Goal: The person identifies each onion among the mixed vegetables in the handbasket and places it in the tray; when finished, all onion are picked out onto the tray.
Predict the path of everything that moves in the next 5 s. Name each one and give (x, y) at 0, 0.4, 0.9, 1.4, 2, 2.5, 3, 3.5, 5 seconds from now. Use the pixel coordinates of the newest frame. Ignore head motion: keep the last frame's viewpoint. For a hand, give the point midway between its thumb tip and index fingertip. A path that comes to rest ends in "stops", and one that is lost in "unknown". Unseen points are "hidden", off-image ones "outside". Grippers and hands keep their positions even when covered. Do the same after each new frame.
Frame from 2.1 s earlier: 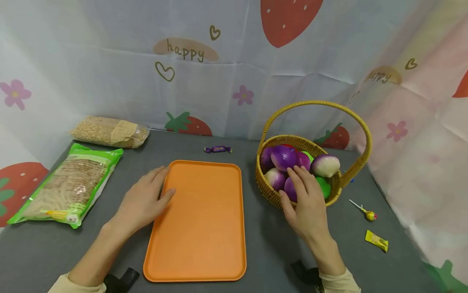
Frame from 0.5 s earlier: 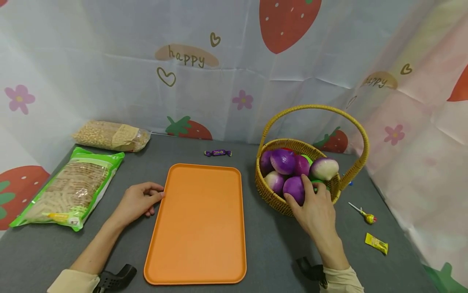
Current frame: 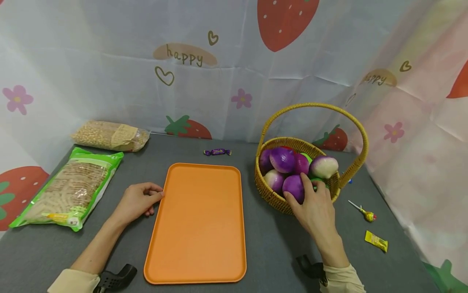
large purple onion: (294, 188) (286, 186) (198, 241) (171, 255) (161, 257) (161, 256) (165, 252) stops
dark purple onion: (282, 159) (282, 159) (282, 159) (282, 159) (282, 159) (282, 159) (282, 159) (280, 160) (221, 242)
right hand: (287, 180) (278, 181) (193, 237) (169, 251) (160, 250) (162, 244) (246, 164) (272, 157) (217, 243)

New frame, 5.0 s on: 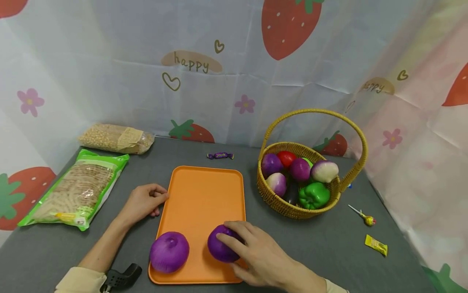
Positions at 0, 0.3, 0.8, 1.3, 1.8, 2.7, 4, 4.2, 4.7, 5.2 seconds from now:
dark purple onion: (224, 243) (216, 253) (211, 258) (205, 259) stops
white and purple onion: (325, 171) (325, 171) (325, 171) (325, 171) (325, 171) (322, 171) (290, 177) (264, 199) (245, 246) (238, 244)
right hand: (221, 244) (214, 255) (210, 259) (206, 258) (208, 253) (305, 164) (283, 176) (258, 198) (237, 228) (232, 229)

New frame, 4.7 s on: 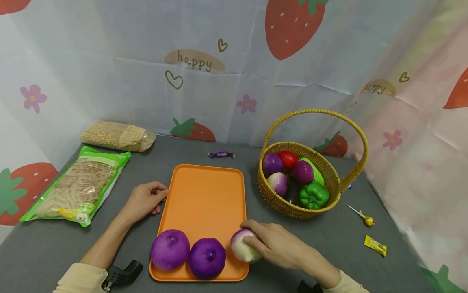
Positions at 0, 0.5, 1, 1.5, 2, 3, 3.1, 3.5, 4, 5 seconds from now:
white and purple onion: (276, 183) (276, 183) (276, 183) (276, 183) (276, 183) (277, 183) (277, 183) (276, 182) (278, 174) (239, 207)
right hand: (238, 227) (233, 228) (236, 239) (234, 242) (234, 240) (271, 171) (271, 172) (269, 175) (271, 168) (234, 203)

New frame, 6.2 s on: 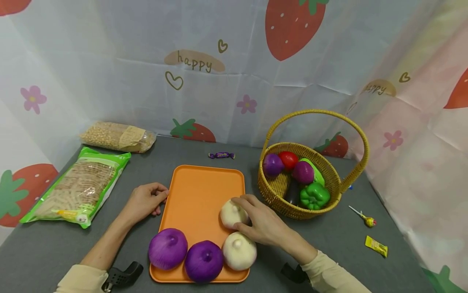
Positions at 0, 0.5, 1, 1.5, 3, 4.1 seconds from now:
magenta onion: (303, 173) (303, 173) (303, 173) (303, 173) (300, 169) (235, 191)
right hand: (230, 208) (229, 208) (231, 207) (237, 197) (290, 169) (231, 189)

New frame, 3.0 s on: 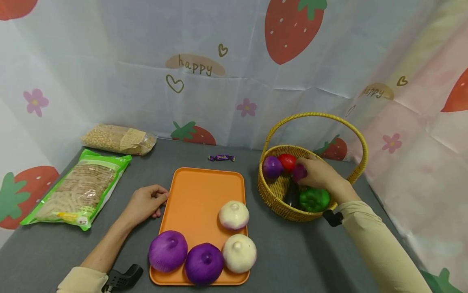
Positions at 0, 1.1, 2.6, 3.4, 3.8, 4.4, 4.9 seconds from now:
magenta onion: (300, 172) (235, 193) (200, 226) stops
right hand: (289, 172) (231, 191) (199, 219) (200, 213) (227, 176) (270, 154) (264, 165)

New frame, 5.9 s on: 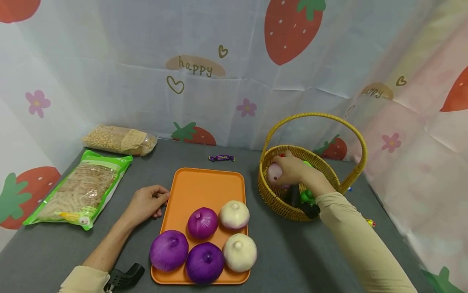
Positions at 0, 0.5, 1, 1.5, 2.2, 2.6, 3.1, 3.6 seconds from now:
small violet onion: (277, 173) (267, 165) (238, 177) (218, 186) (212, 194) stops
right hand: (266, 171) (257, 162) (232, 168) (215, 185) (210, 190) (210, 193) (212, 193) (216, 187)

